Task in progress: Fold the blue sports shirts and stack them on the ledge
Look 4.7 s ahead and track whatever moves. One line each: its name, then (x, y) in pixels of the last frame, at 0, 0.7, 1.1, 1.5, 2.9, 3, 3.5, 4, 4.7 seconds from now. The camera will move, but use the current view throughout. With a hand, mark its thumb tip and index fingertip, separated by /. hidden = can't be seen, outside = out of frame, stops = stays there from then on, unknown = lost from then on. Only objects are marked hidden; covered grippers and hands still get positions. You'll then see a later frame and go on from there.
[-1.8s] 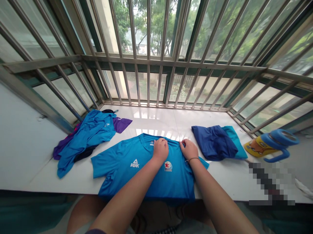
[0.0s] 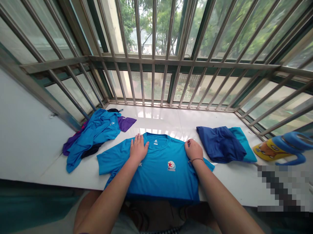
left hand: (147, 142)/(143, 134) (151, 144)/(153, 137) (154, 142)/(155, 135) (193, 172)/(190, 155) (190, 172)/(188, 165) (190, 171)/(189, 165) (181, 162)/(186, 158) (179, 157)/(182, 156) (181, 160)/(183, 161)
right hand: (187, 142)/(187, 144) (187, 142)/(187, 144) (187, 142)/(187, 144) (195, 150)/(196, 149) (201, 166)/(209, 161) (200, 167)/(210, 159) (196, 162)/(200, 153) (201, 180)/(197, 173) (202, 180)/(198, 177)

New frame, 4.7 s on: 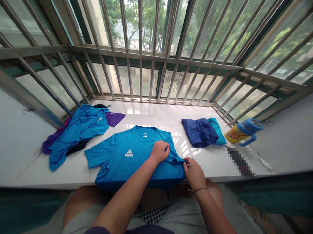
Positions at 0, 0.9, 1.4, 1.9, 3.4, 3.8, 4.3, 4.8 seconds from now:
left hand: (168, 148)/(170, 148) (170, 150)/(172, 148) (172, 152)/(174, 147) (171, 150)/(172, 148) (116, 171)/(115, 158) (111, 167)/(114, 161) (104, 165)/(108, 163) (100, 170)/(105, 163)
right hand: (185, 162)/(183, 161) (182, 169)/(179, 170) (183, 164)/(181, 163) (176, 160)/(177, 151) (168, 160)/(168, 153) (132, 149)/(132, 145) (118, 133)/(122, 135) (119, 137)/(122, 137)

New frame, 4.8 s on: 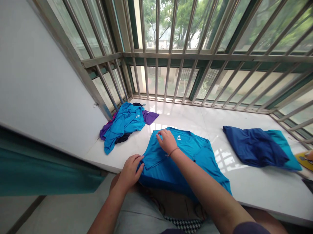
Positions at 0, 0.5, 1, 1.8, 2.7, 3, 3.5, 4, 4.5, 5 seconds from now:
blue sports T-shirt with white logos: (179, 164) (180, 163) (180, 165) (178, 161) (179, 157) (183, 154) (183, 165) (180, 165) (179, 163) (182, 159)
left hand: (141, 164)/(144, 158) (141, 164)/(143, 155) (146, 148)/(148, 145) (153, 133)/(154, 131) (156, 120)/(156, 121) (156, 118)/(157, 118) (151, 146)/(152, 147) (159, 135)/(160, 133) (160, 130)/(159, 130) (155, 131)/(156, 129)
right hand: (157, 136)/(158, 136) (216, 184)/(215, 178) (211, 153)/(209, 148) (207, 143)/(206, 140) (209, 127)/(208, 127) (222, 130)/(221, 129) (226, 167)/(221, 165) (216, 151)/(214, 149) (212, 142)/(211, 142) (214, 149)/(212, 144)

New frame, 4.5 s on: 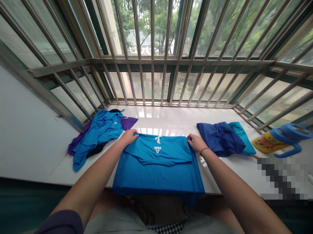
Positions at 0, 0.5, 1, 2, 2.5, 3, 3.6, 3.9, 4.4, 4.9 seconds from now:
left hand: (138, 135)/(137, 135) (131, 137)/(133, 134) (127, 162)/(128, 158) (124, 163)/(126, 160) stops
right hand: (187, 140)/(187, 139) (188, 146)/(187, 142) (202, 163)/(203, 165) (202, 198)/(201, 204) (213, 210)/(216, 219) (201, 193)/(206, 203) (187, 158)/(187, 160) stops

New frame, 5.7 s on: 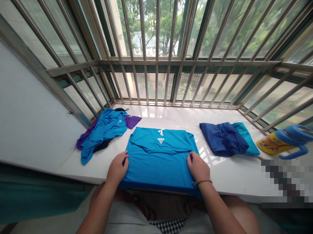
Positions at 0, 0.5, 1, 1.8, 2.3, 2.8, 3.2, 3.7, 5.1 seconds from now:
blue sports T-shirt with white logos: (161, 159) (161, 159) (161, 160) (163, 160) (162, 161) (163, 161) (163, 161) (162, 161) (166, 165)
left hand: (127, 158)/(129, 157) (127, 159)/(130, 158) (133, 134)/(133, 134) (142, 132)/(137, 135) (141, 134)/(139, 136) (141, 142)/(138, 142) (135, 138)/(133, 138) (140, 133)/(141, 131) (135, 172)/(139, 162)
right hand: (189, 156)/(190, 158) (189, 156)/(190, 158) (186, 137)/(189, 137) (187, 131)/(186, 135) (185, 138)/(185, 141) unknown

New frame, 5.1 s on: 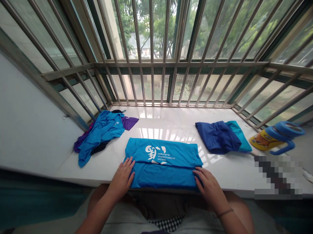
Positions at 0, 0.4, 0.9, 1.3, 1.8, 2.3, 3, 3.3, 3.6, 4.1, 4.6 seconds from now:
blue sports T-shirt with white logos: (163, 164) (162, 164) (161, 164) (161, 163) (161, 164) (163, 164) (165, 155) (164, 155) stops
left hand: (133, 173)/(136, 162) (126, 148)/(125, 145) (132, 136)/(131, 140) (129, 146)/(126, 146) (128, 152)/(127, 154) (117, 182)/(128, 177) (130, 144)/(130, 144) (130, 145)/(127, 143) (143, 156)/(143, 149) (148, 165)/(147, 152) (137, 150)/(137, 146)
right hand: (195, 177)/(192, 172) (200, 156)/(200, 156) (193, 141)/(196, 143) (199, 157)/(200, 157) (203, 179)/(203, 181) (209, 191)/(201, 184) (200, 151)/(201, 152) (200, 155)/(202, 158) (197, 160)/(202, 165) (200, 159)/(203, 158) (191, 155)/(191, 150)

